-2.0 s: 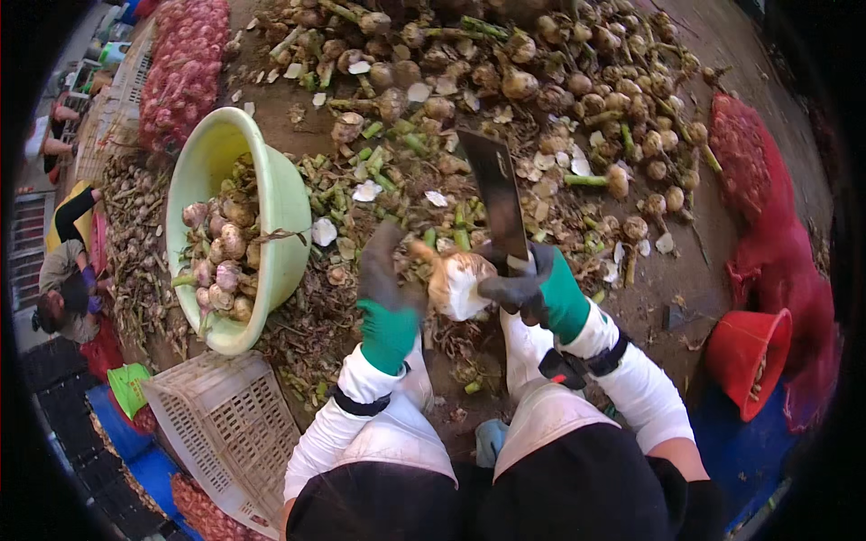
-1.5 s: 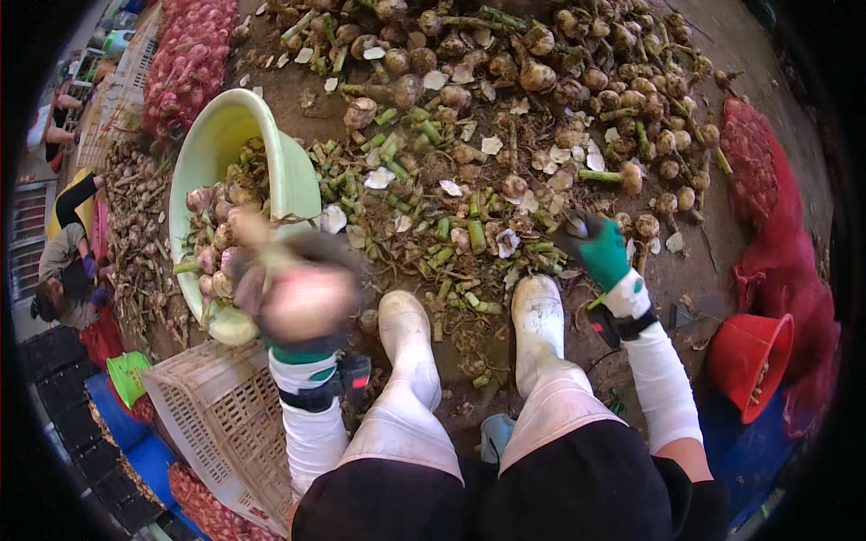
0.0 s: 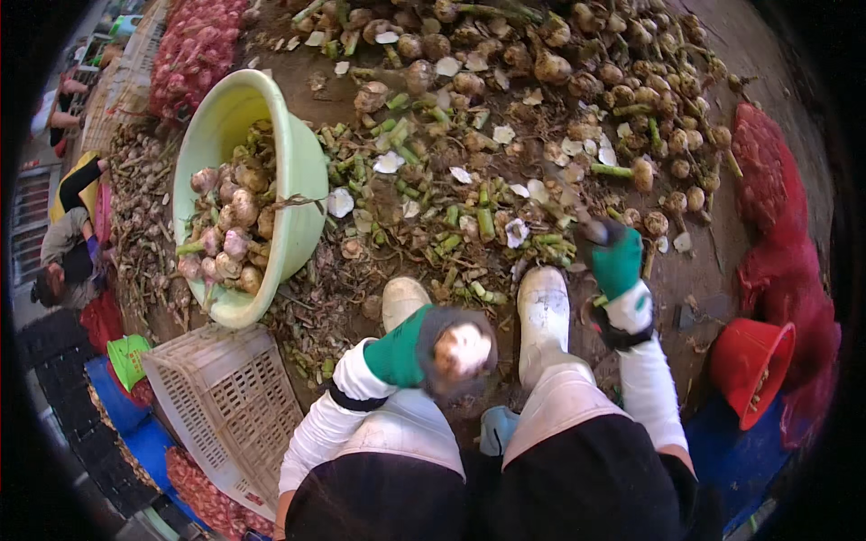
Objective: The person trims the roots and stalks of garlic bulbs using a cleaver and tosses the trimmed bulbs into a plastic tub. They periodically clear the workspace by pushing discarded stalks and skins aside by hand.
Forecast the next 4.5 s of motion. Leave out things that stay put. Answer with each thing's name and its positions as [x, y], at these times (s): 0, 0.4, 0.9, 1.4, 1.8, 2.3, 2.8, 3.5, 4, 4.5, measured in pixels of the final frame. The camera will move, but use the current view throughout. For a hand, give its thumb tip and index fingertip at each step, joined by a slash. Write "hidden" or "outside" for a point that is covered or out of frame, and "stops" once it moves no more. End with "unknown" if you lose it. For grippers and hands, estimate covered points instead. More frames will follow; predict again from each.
steel cleaver: [582, 214] [519, 173] [568, 212] [588, 178] [458, 298] [466, 319] [507, 186] [487, 244] [632, 184] [448, 295]
garlic bulb: [461, 350] [481, 254] [414, 271] hidden hidden hidden hidden hidden hidden hidden
garlic bulb with green stalk: [641, 174] [641, 174] [641, 174] [571, 171] [469, 250] [465, 281] [474, 259] [458, 297] [227, 240] [254, 267]
garlic bulb: [655, 223] [655, 223] [655, 223] [655, 223] [655, 223] [655, 223] [655, 223] [655, 223] [564, 237] [461, 253]
left hand: [477, 385]/[482, 360] [453, 247]/[446, 213] [416, 263]/[421, 242] [443, 229]/[450, 218] [462, 292]/[457, 235] [457, 339]/[474, 320] [444, 257]/[441, 221] [457, 270]/[466, 256] [354, 217]/[392, 204] [424, 297]/[431, 266]
right hand: [572, 239]/[576, 239] [494, 265]/[495, 241] [569, 247]/[574, 239] [574, 194]/[579, 175] [523, 317]/[522, 279] [519, 307]/[525, 278] [503, 265]/[507, 253] [529, 270]/[533, 246] [642, 224]/[656, 208] [516, 314]/[516, 277]

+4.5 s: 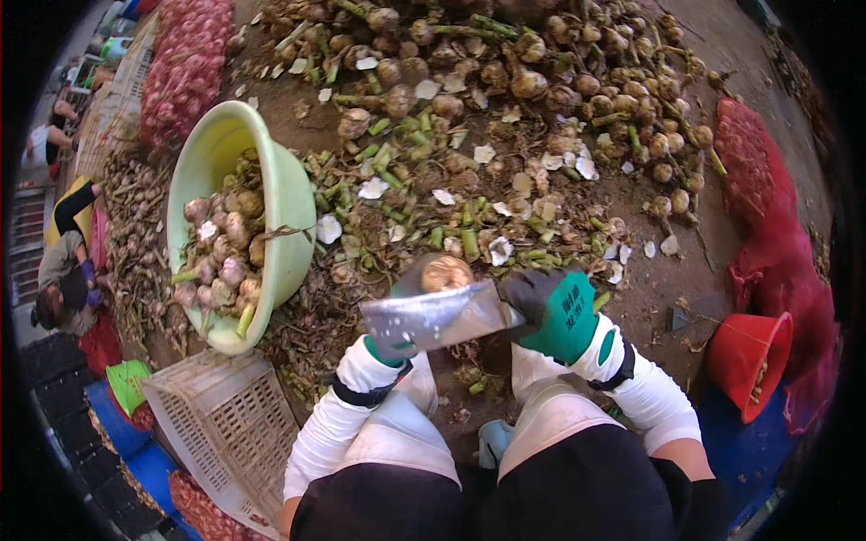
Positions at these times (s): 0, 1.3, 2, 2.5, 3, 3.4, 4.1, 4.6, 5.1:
steel cleaver: [436, 316] [594, 221] [548, 170] [439, 309] [458, 278] [491, 196] [612, 134] [590, 166] [803, 369]
garlic bulb: [445, 276] [290, 316] hidden hidden hidden hidden hidden hidden hidden
garlic bulb with green stalk: hidden hidden [496, 193] [439, 269] [445, 347] [452, 278] [191, 267] hidden hidden
small garlic bulb: hidden hidden hidden hidden hidden hidden hidden [535, 235] [805, 350]
left hand: [414, 318]/[420, 287] [244, 283]/[268, 291] [441, 250]/[460, 254] [427, 287]/[443, 256] [461, 407]/[485, 362] [410, 260]/[419, 246] [271, 248]/[294, 226] [455, 265]/[475, 271] [485, 254]/[493, 260]
right hand: [504, 331]/[502, 295] [590, 232]/[600, 225] [554, 229]/[547, 219] [506, 320]/[505, 281] [519, 287]/[523, 266] [476, 289]/[476, 277] [627, 176]/[634, 158] [561, 238]/[554, 209] [795, 353]/[809, 344]

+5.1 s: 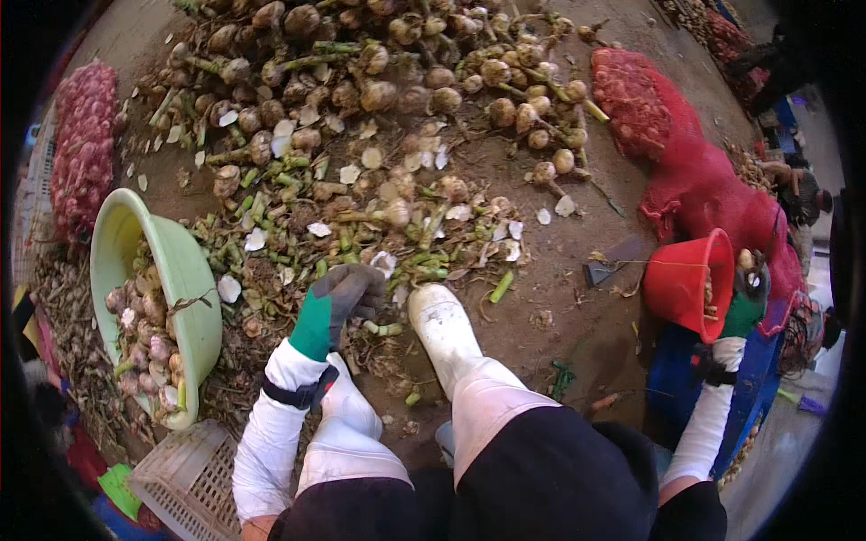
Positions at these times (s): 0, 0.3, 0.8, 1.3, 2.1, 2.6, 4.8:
steel cleaver: [752, 277] [708, 241] [503, 233] [412, 331] [471, 189] [396, 239] [465, 165]
garlic bulb: hidden hidden [457, 195] [419, 272] [423, 251] [365, 279] hidden
left hand: [364, 273]/[377, 276] [450, 216]/[429, 194] [448, 219]/[452, 184] [378, 306]/[384, 289] [389, 230]/[423, 226] [368, 253]/[359, 249] [182, 276]/[212, 230]
right hand: [737, 266]/[750, 252] [675, 277]/[682, 267] [531, 270]/[534, 251] [472, 318]/[475, 285] [447, 255]/[441, 233] [429, 260]/[432, 246] [455, 186]/[459, 175]

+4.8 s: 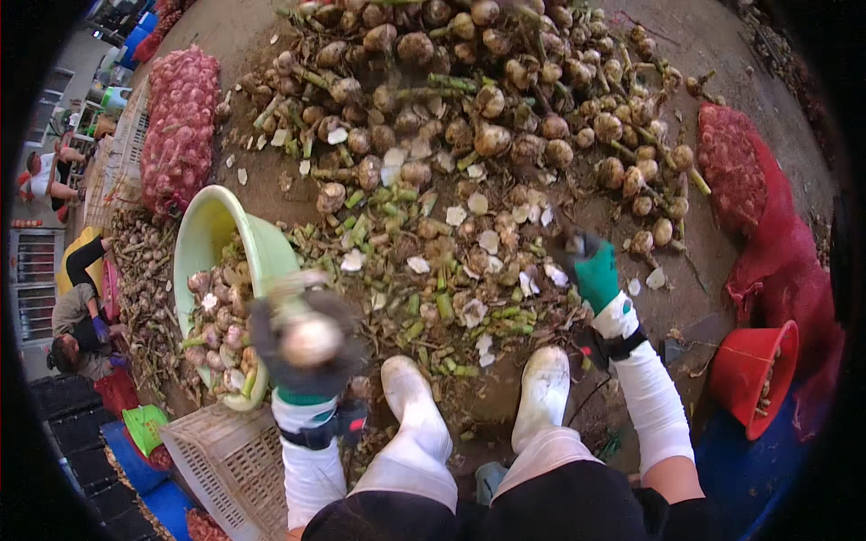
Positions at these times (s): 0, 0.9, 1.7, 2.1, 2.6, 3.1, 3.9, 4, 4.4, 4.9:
steel cleaver: [568, 230] [446, 353] [444, 391] [559, 263] [447, 306] [419, 178] [416, 399] [486, 291] [462, 267] [413, 321]
garlic bulb: hidden [422, 290] [436, 349] [431, 401] [415, 361] [215, 343] hidden hidden hidden hidden
garlic bulb: hidden [435, 214] [435, 214] [435, 214] [435, 214] [436, 211] [411, 357] [429, 415] [400, 341] [398, 352]
left hand: [279, 313]/[315, 276] [421, 327]/[437, 321] [447, 368]/[431, 327] [440, 409]/[445, 355] [415, 329]/[429, 332] [336, 288]/[352, 271] [409, 402]/[414, 376] [443, 426]/[453, 376] [423, 345]/[390, 302] [377, 326]/[398, 310]
right hand: [555, 251]/[561, 239] [495, 368]/[488, 338] [485, 375]/[491, 339] [540, 312]/[542, 307] [470, 329]/[476, 308] [446, 218]/[455, 192] [468, 389]/[460, 353] [507, 325]/[514, 307] [443, 345]/[448, 329] [419, 364]/[421, 334]

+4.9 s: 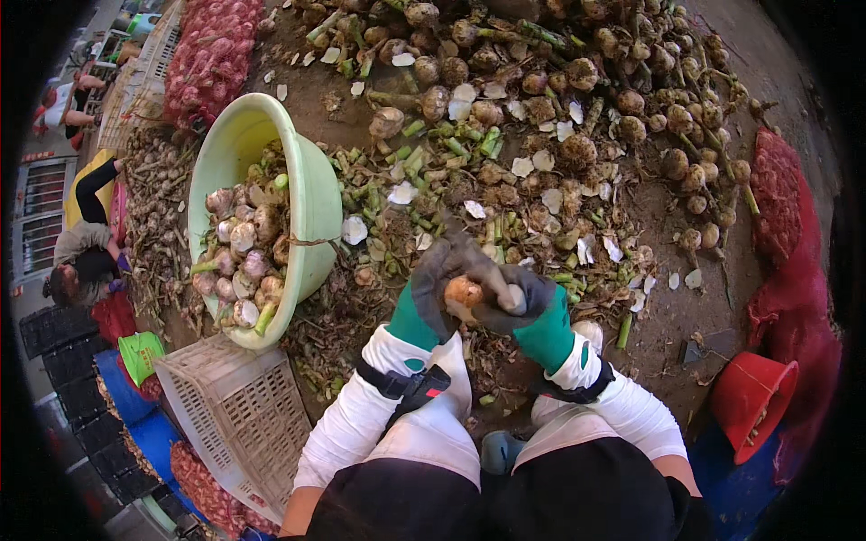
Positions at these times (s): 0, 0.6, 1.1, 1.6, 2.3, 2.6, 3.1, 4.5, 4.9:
steel cleaver: [480, 265] [569, 260] [510, 145] [448, 326] [526, 222] [561, 219] [557, 47] [484, 271] [553, 202]
garlic bulb: [464, 296] [443, 301] [254, 212] hidden hidden hidden hidden hidden hidden
garlic bulb: [578, 151] [578, 151] [529, 193] [469, 275] [490, 276] [441, 285] hidden hidden hidden
garlic bulb with green stalk: hidden hidden hidden hidden hidden hidden hidden [460, 292] [275, 315]
left hand: [432, 264]/[457, 250] [455, 280]/[454, 261] [479, 251]/[461, 214] [434, 346]/[441, 319] [478, 265]/[488, 247] [424, 256]/[441, 248] [436, 229]/[448, 223] [454, 286]/[459, 262] [281, 244]/[293, 276]
right hand: [479, 313]/[486, 280] [574, 269]/[582, 258] [537, 214]/[541, 181] [517, 340]/[522, 304] [517, 291]/[516, 260] [574, 253]/[581, 250] [578, 86]/[584, 71] [482, 297]/[485, 265] [540, 221]/[550, 208]

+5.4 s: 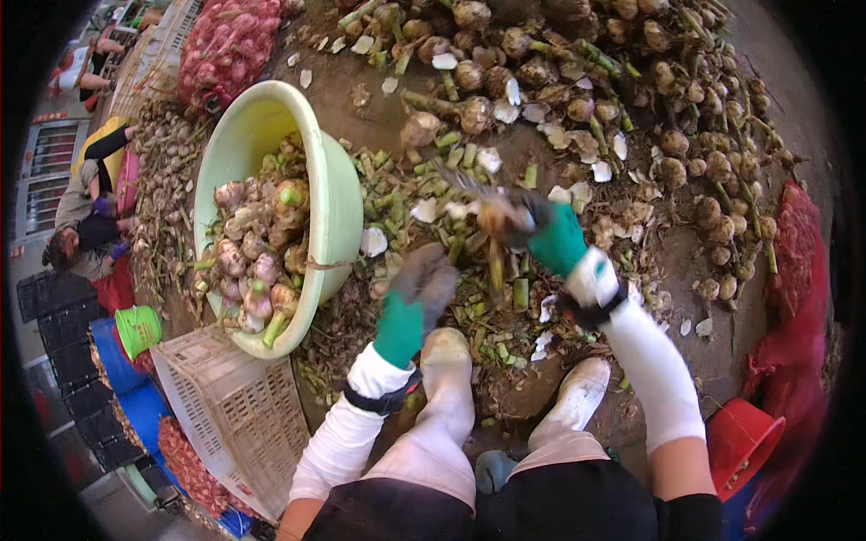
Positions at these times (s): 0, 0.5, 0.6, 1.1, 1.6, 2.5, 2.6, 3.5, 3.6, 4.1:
steel cleaver: [480, 196] [465, 380] [470, 384] [541, 270] [517, 176] [466, 363] [458, 376] [494, 272] [489, 276] [403, 104]
garlic bulb: [498, 216] [487, 323] [494, 339] [498, 323] [246, 333] hidden hidden hidden hidden hidden
garlic bulb: [475, 115] [475, 115] [475, 115] [475, 115] [475, 115] [475, 304] [476, 309] [469, 327] [467, 340] [241, 295]
left hand: [455, 275]/[455, 256] [446, 386]/[465, 356] [461, 397]/[481, 367] [474, 292]/[483, 272] [279, 282]/[299, 301] [450, 380]/[452, 327] [443, 391]/[451, 347] [466, 303]/[478, 294] [474, 314]/[480, 303] [329, 261]/[391, 249]
right hand: [510, 232]/[509, 203] [530, 383]/[536, 346] [531, 375]/[539, 338] [519, 336]/[521, 307] [535, 222]/[546, 204] [529, 380]/[538, 344] [523, 390]/[533, 354] [506, 336]/[505, 304] [537, 307]/[538, 287] [445, 143]/[448, 113]

